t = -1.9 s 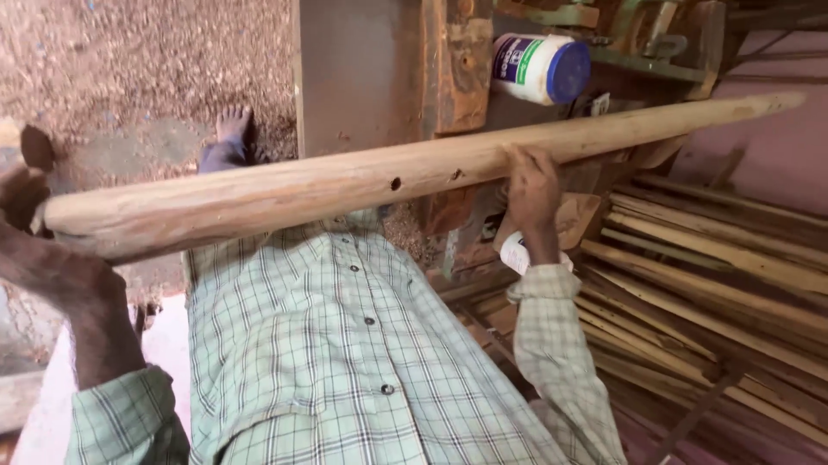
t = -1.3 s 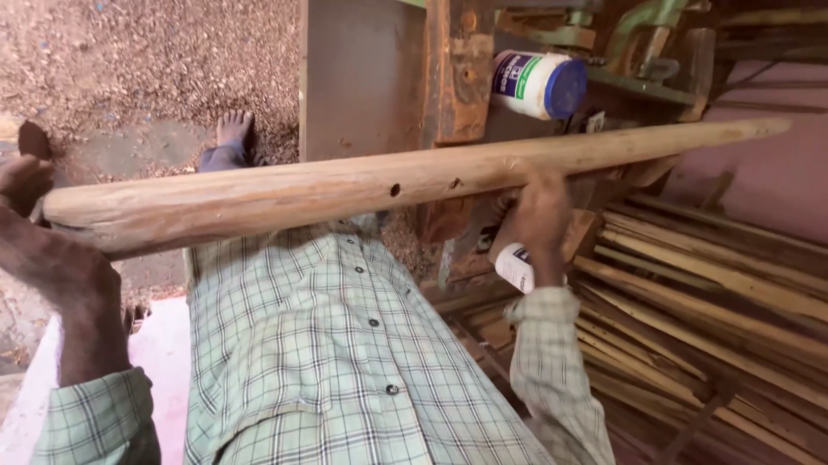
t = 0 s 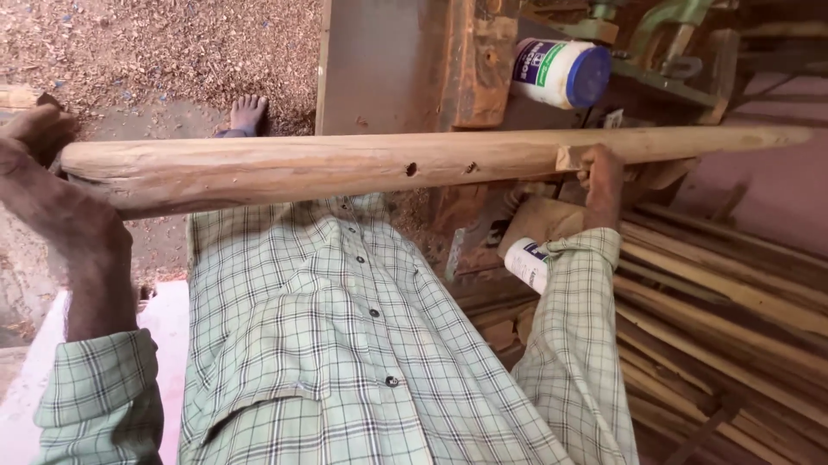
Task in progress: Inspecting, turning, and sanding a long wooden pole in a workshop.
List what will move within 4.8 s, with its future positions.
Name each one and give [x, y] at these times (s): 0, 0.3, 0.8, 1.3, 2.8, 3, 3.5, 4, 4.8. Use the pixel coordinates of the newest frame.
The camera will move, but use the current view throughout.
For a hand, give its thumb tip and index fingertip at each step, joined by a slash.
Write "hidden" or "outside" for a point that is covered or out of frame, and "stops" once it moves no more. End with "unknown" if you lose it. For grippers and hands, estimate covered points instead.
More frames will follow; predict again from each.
long wooden pole with two holes: [455, 156] [458, 148] [441, 153] [431, 158] [421, 152] [419, 148] [420, 144] [415, 134] [403, 125]
small flat scraper: [571, 159] [519, 148] [494, 145] [447, 165] [437, 133] [410, 150] [398, 144] [385, 138] [399, 95]
left hand: [2, 173]/[57, 134] outside/[62, 132] [12, 117]/[92, 130] [56, 135]/[96, 148] [55, 149]/[90, 125] [53, 147]/[89, 120] [40, 144]/[79, 117] stops
right hand: [586, 144]/[581, 148] [548, 137]/[545, 142] [513, 152]/[510, 140] [458, 181]/[450, 151] [431, 164]/[437, 127] [405, 190]/[412, 150] [385, 147]/[400, 145] [391, 157]/[392, 133] [392, 101]/[403, 104]

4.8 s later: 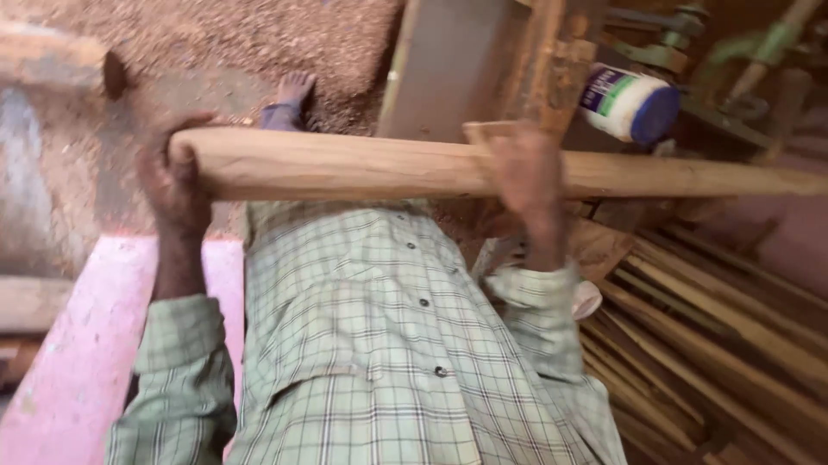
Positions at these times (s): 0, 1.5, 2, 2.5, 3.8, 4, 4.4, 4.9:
long wooden pole with two holes: [492, 171] [468, 185] [467, 192] [469, 188] [450, 195] [454, 204] [460, 207] [458, 217]
small flat scraper: [484, 137] [423, 156] [417, 119] [395, 155] [389, 194] [383, 215] [379, 202] [351, 228]
left hand: [176, 152]/[198, 126] [196, 159]/[216, 126] [197, 159]/[217, 127] [191, 157]/[213, 125] [192, 162]/[213, 125] [192, 164]/[214, 127] [191, 165]/[214, 130] [178, 174]/[215, 132]
right hand: [478, 142]/[484, 144] [417, 129]/[425, 141] [418, 96]/[436, 99] [417, 157]/[406, 157] [399, 225]/[385, 203] [396, 234]/[384, 210] [393, 237]/[382, 214] [368, 245]/[349, 224]

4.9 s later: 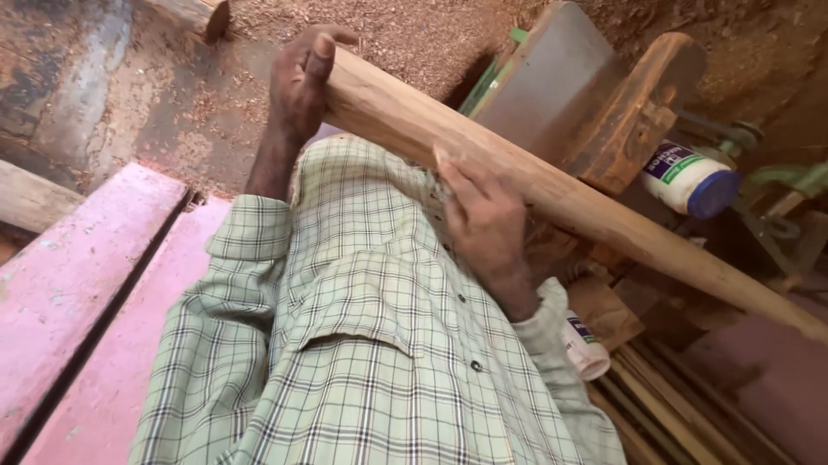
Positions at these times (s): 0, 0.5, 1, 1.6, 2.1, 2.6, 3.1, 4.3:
long wooden pole with two holes: [537, 185] [542, 187] [552, 182] [560, 175] [561, 175] [562, 170] [565, 170] [567, 179]
small flat scraper: [441, 159] [493, 168] [482, 168] [527, 158] [510, 113] [575, 172] [561, 198] [589, 173]
left hand: [312, 50]/[341, 38] [311, 45]/[342, 37] [308, 40]/[337, 30] [311, 33]/[337, 25] [312, 32]/[339, 25] [310, 29]/[336, 28] [310, 31]/[336, 31] [295, 34]/[328, 31]
right hand: [449, 182]/[443, 153] [510, 182]/[494, 178] [494, 176]/[483, 173] [551, 144]/[535, 155] [540, 96]/[521, 106] [597, 176]/[577, 179] [567, 216]/[569, 197] [598, 179]/[591, 170]

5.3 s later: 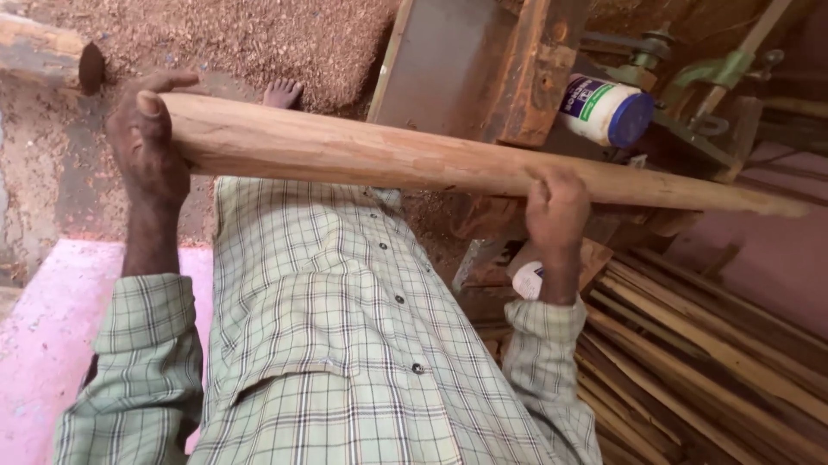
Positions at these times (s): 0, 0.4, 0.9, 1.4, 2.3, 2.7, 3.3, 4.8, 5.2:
long wooden pole with two holes: [472, 167] [480, 160] [481, 159] [487, 153] [465, 161] [464, 162] [466, 158] [518, 152] [521, 152]
small flat scraper: [534, 177] [439, 132] [511, 167] [471, 154] [405, 185] [402, 164] hidden [540, 158] [552, 155]
left hand: [146, 104]/[192, 83] [145, 99]/[193, 75] [145, 97]/[191, 80] [125, 91]/[172, 67] [140, 87]/[184, 63] [140, 86]/[185, 63] [149, 85]/[190, 61] [134, 57]/[184, 39] [138, 69]/[187, 45]
right hand: [537, 180]/[533, 165] [449, 137]/[443, 135] [535, 165]/[535, 161] [489, 154]/[483, 146] [409, 210]/[402, 185] [405, 199]/[403, 171] [399, 165]/[409, 148] [528, 177]/[542, 156] [557, 151]/[556, 161]

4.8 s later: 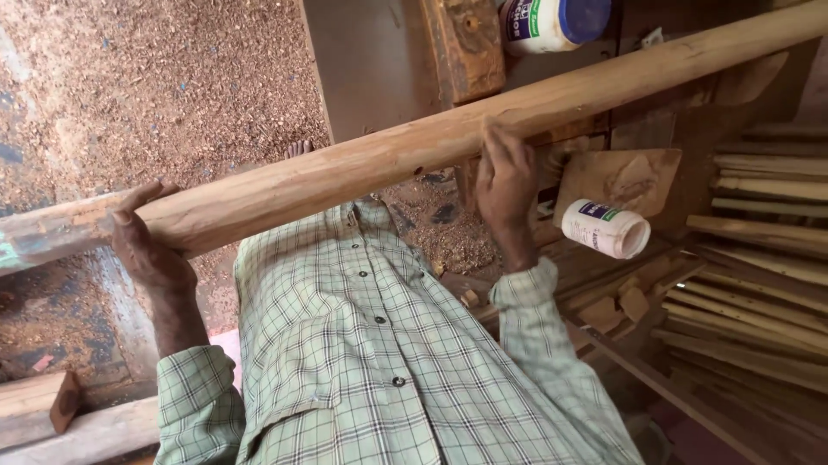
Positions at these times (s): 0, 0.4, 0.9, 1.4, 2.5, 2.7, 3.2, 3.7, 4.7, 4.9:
long wooden pole with two holes: [468, 130] [470, 129] [481, 140] [476, 137] [457, 131] [450, 128] [451, 140] [423, 131] [386, 99] [374, 101]
small flat scraper: [490, 125] [514, 113] [543, 122] [525, 132] [571, 139] [575, 94] [490, 145] [699, 232] [662, 215] [656, 212]
left hand: [115, 218]/[157, 186] [120, 225]/[160, 189] [126, 227]/[165, 192] [111, 224]/[157, 190] [119, 196]/[131, 196] [116, 194]/[145, 200] [107, 191]/[145, 191] [135, 205]/[119, 182] [35, 143]/[53, 142] [1, 164]/[20, 156]
right hand: [490, 148]/[491, 122] [516, 107]/[523, 117] [535, 114]/[540, 126] [531, 129]/[520, 126] [582, 142]/[581, 128] [576, 93]/[577, 91] [499, 153]/[488, 145] [698, 249]/[707, 235] [648, 222]/[648, 210] [659, 232]/[662, 219]

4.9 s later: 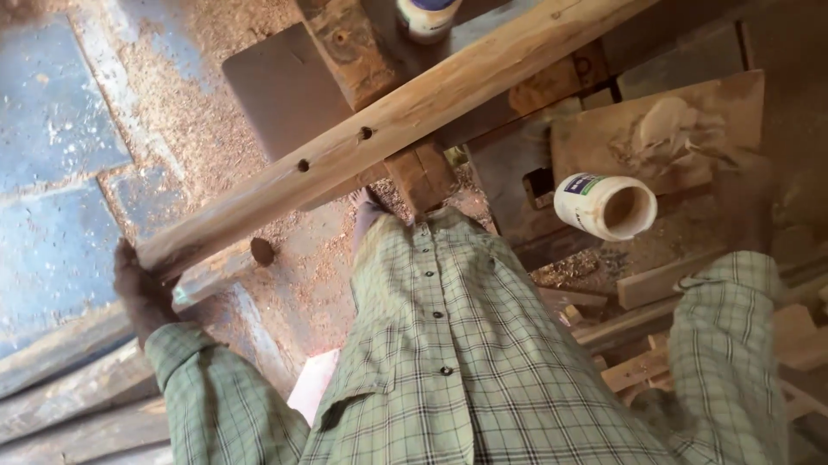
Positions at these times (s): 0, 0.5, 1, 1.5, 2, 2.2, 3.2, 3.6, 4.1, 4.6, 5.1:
long wooden pole with two holes: [378, 130] [388, 125] [402, 124] [411, 120] [413, 119] [416, 119] [424, 128] stops
small flat scraper: [715, 155] [597, 134] [449, 107] [437, 114] [420, 138] [413, 133] [443, 134] [414, 152] [411, 147] [406, 152] [420, 164]
left hand: [121, 241]/[139, 235] [108, 241]/[129, 230] [102, 253]/[130, 238] [110, 250]/[135, 237] [109, 251]/[140, 236] [110, 249]/[142, 236] [119, 255]/[152, 246] stops
right hand: [727, 179]/[727, 161] [707, 160]/[708, 133] [475, 127]/[453, 104] [452, 139]/[435, 120] [440, 157]/[415, 132] [427, 155]/[408, 135] [455, 140]/[446, 126] [427, 166]/[412, 144] [428, 166]/[403, 141] [427, 173]/[407, 151] [442, 176]/[416, 161]

